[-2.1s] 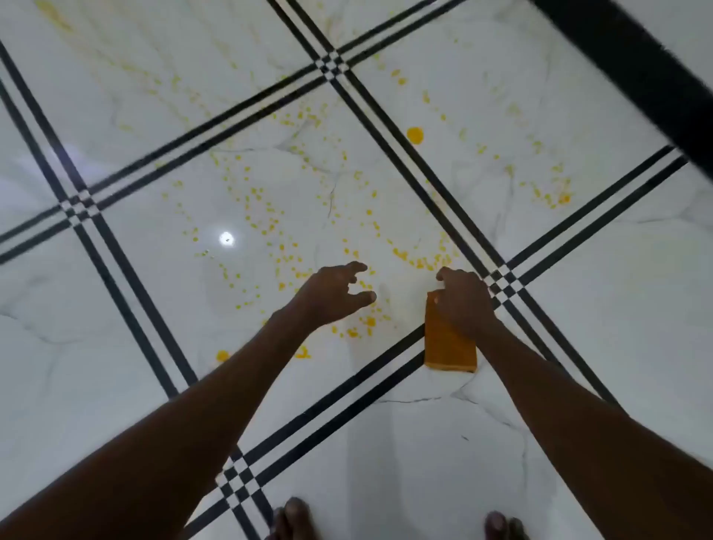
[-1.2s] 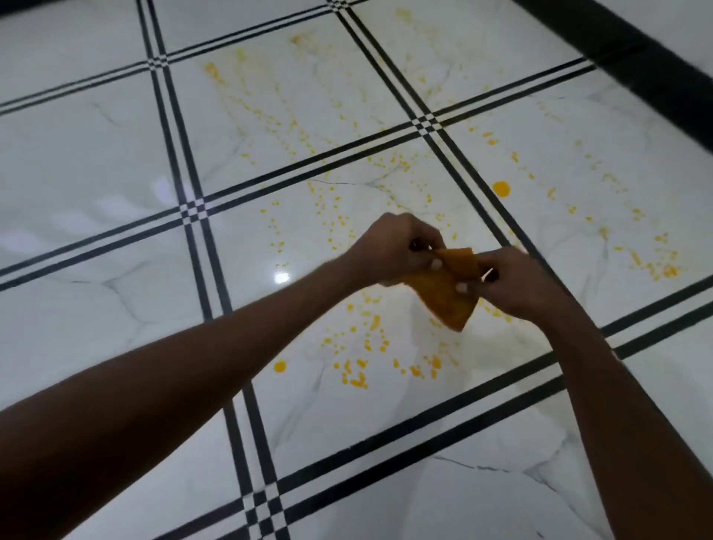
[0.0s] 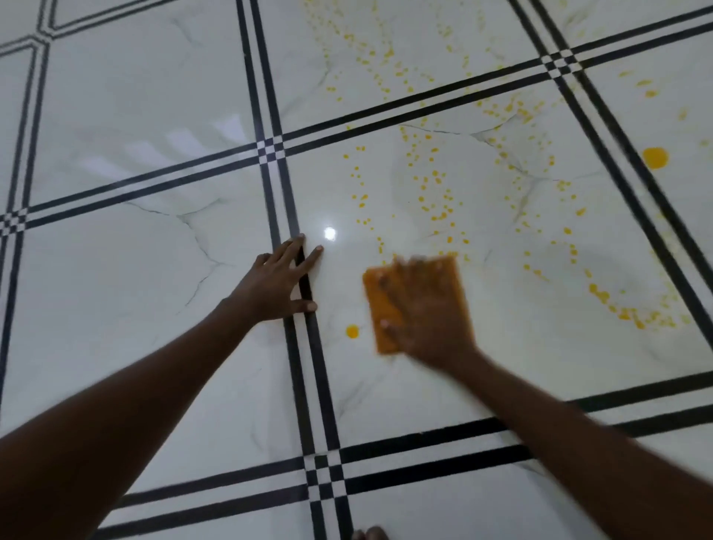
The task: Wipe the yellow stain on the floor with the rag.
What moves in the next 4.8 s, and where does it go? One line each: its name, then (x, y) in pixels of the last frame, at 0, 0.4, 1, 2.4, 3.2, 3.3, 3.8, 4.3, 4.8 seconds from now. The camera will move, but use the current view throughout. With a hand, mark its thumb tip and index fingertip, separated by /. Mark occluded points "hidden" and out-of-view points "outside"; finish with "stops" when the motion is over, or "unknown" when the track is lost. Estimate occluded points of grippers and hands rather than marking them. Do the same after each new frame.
orange rag: (418, 305) (376, 347) (409, 224) (436, 356) (603, 386) (533, 356) (497, 338) (418, 280) (379, 271)
left hand: (313, 304)/(316, 242) (307, 308)/(307, 243) (305, 304)/(302, 241) (406, 288)/(407, 239) (419, 302)/(428, 252) (419, 303)/(427, 252) (420, 303)/(430, 250) (322, 283)/(301, 206) (307, 276)/(293, 196)
right hand: (388, 316)/(391, 267) (338, 369)/(336, 314) (379, 239)/(385, 200) (402, 361)/(413, 311) (567, 340)/(636, 337) (486, 330)/(534, 301) (454, 327)/(483, 287) (386, 298)/(388, 248) (348, 289)/(351, 240)

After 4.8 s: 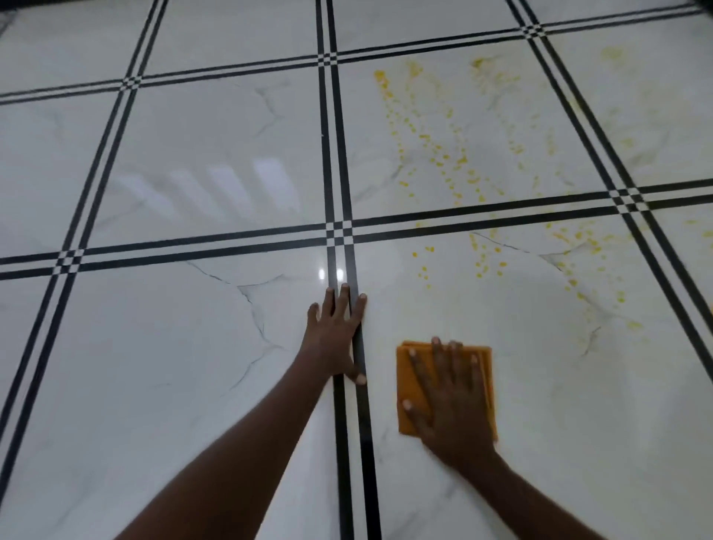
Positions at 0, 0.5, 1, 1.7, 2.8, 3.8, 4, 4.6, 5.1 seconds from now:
orange rag: (446, 391) (433, 331) (419, 286) (540, 268) (506, 257) (586, 331) (627, 278) (640, 225) (676, 336)
left hand: (364, 377)/(361, 291) (366, 377)/(362, 291) (365, 376)/(363, 291) (413, 305)/(397, 275) (449, 276)/(436, 242) (464, 276)/(444, 245) (512, 285)/(500, 249) (508, 287)/(500, 248) (507, 288)/(496, 252)
right hand: (409, 403)/(418, 350) (395, 340)/(404, 295) (389, 299)/(388, 257) (508, 268)/(524, 239) (476, 257)/(491, 224) (546, 327)/(575, 289) (594, 273)/(605, 246) (608, 214)/(632, 194) (640, 313)/(675, 299)

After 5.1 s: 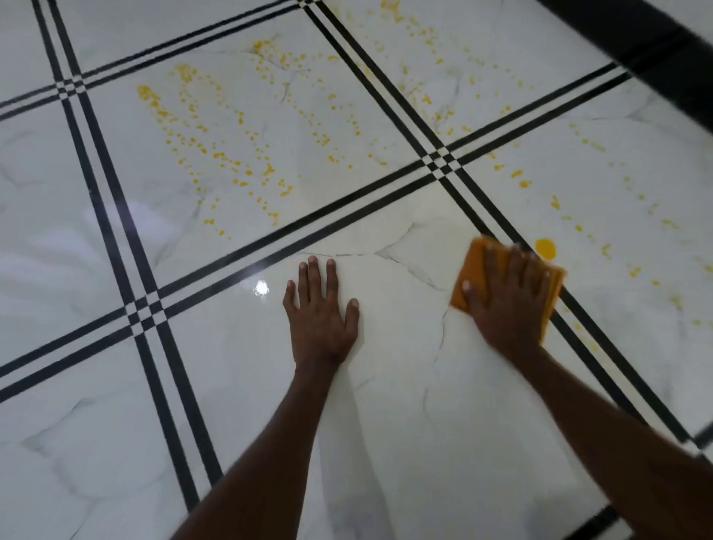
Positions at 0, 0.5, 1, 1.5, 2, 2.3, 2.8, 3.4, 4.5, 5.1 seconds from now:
orange rag: (508, 289) (565, 355) (556, 361) (592, 407) (587, 358) (573, 303) (596, 285) (584, 278) outside outside
left hand: (349, 301)/(326, 266) (351, 303)/(328, 261) (368, 317)/(330, 260) (426, 336)/(402, 282) (426, 341)/(409, 277) (426, 342)/(408, 274) (431, 346)/(409, 275) (434, 335)/(408, 273) (499, 294)/(478, 220) (515, 304)/(499, 220)
right hand: (472, 280)/(499, 251) (522, 337)/(559, 310) (513, 358)/(540, 319) (546, 388)/(582, 358) (547, 349)/(584, 317) (539, 297)/(574, 266) (629, 251)/(618, 239) (546, 304)/(553, 271) (682, 358)/outside (696, 307)/outside

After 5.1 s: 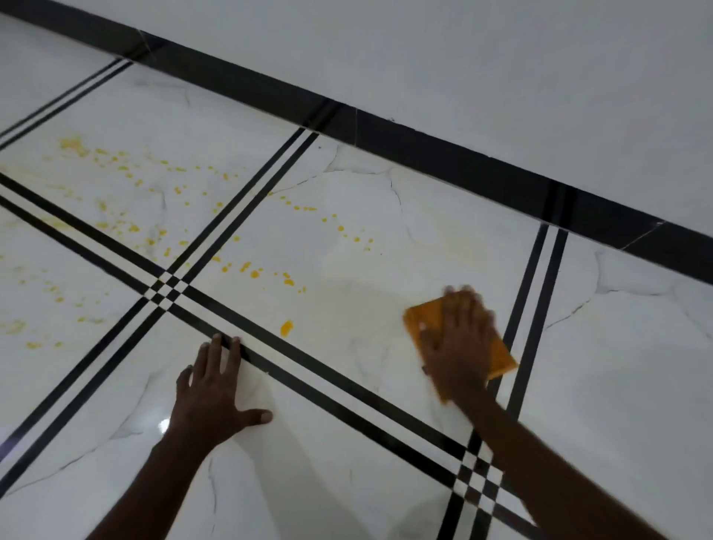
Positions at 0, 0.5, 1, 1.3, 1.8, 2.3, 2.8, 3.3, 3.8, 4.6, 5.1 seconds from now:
orange rag: (459, 344) (350, 312) (333, 270) (414, 275) (351, 285) (276, 270) (259, 268) (282, 302) (227, 346) (254, 288) (252, 289)
left hand: (276, 411)/(229, 333) (260, 395)/(213, 318) (243, 392)/(212, 318) (246, 391)/(211, 318) (228, 376)/(177, 303) (227, 372)/(177, 302) (224, 374)/(176, 302) (226, 377)/(176, 303) (165, 454)/(112, 380) (163, 461)/(91, 386) (161, 459)/(88, 387)
right hand: (423, 325)/(450, 292) (324, 319)/(344, 277) (299, 265)/(332, 236) (384, 268)/(413, 247) (321, 295)/(332, 260) (245, 287)/(248, 249) (229, 283)/(231, 246) (254, 319)/(258, 275) (190, 372)/(200, 320) (221, 304)/(230, 266) (218, 302)/(232, 265)

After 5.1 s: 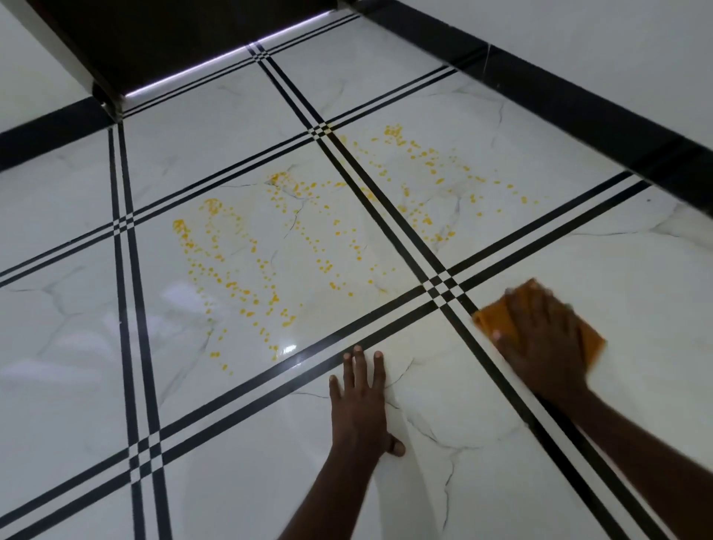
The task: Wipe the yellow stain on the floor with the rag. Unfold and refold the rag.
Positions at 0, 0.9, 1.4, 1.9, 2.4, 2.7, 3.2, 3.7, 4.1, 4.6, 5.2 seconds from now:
orange rag: (538, 332) (369, 319) (356, 301) (332, 364) (318, 316) (277, 298) (150, 153) (142, 126) (154, 79) (165, 86) (143, 102)
left hand: (402, 442)/(375, 348) (232, 407)/(234, 339) (223, 391)/(205, 345) (194, 385)/(184, 345) (186, 373)/(180, 342) (178, 303)/(182, 287) (100, 127)/(155, 163) (137, 128)/(160, 133) (108, 58)/(108, 58) (128, 102)/(143, 105) (88, 98)/(127, 136)
right hand: (500, 329)/(518, 295) (339, 332)/(354, 292) (320, 306)/(344, 273) (302, 356)/(332, 319) (301, 309)/(313, 287) (266, 292)/(270, 279) (124, 77)/(158, 94) (136, 64)/(145, 53) (152, 34)/(142, 30) (142, 19)/(166, 32) (92, 0)/(104, 26)

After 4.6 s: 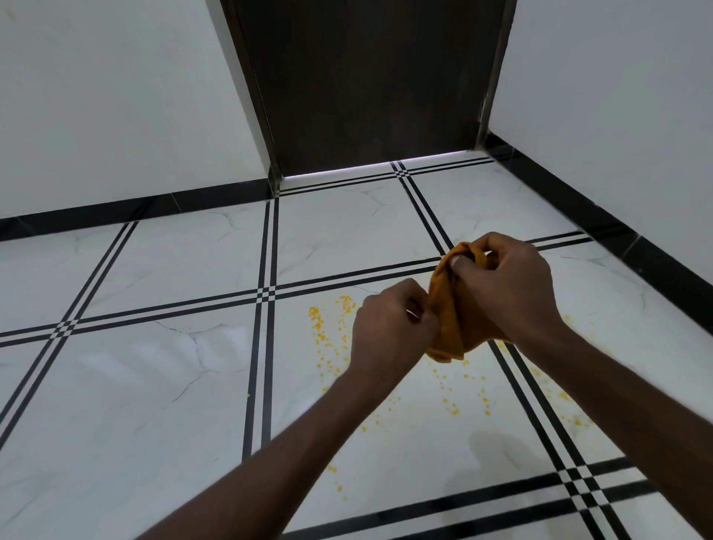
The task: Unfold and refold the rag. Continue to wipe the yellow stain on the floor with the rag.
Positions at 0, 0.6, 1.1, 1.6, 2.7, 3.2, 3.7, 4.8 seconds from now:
orange rag: (457, 305) (455, 329) (443, 300) (441, 296) (393, 448) (354, 508) (380, 479) (356, 339)
left hand: (431, 314)/(430, 309) (373, 277)/(378, 300) (405, 270)/(389, 251) (399, 262)/(402, 242) (344, 440)/(351, 427) (290, 454)/(270, 403) (280, 456)/(271, 402) (261, 459)/(260, 380)
right hand: (455, 254)/(466, 263) (447, 255)/(440, 264) (474, 251)/(468, 253) (476, 251)/(487, 236) (418, 459)/(429, 454) (329, 537)/(345, 477) (354, 483)/(379, 445) (336, 349)/(347, 323)

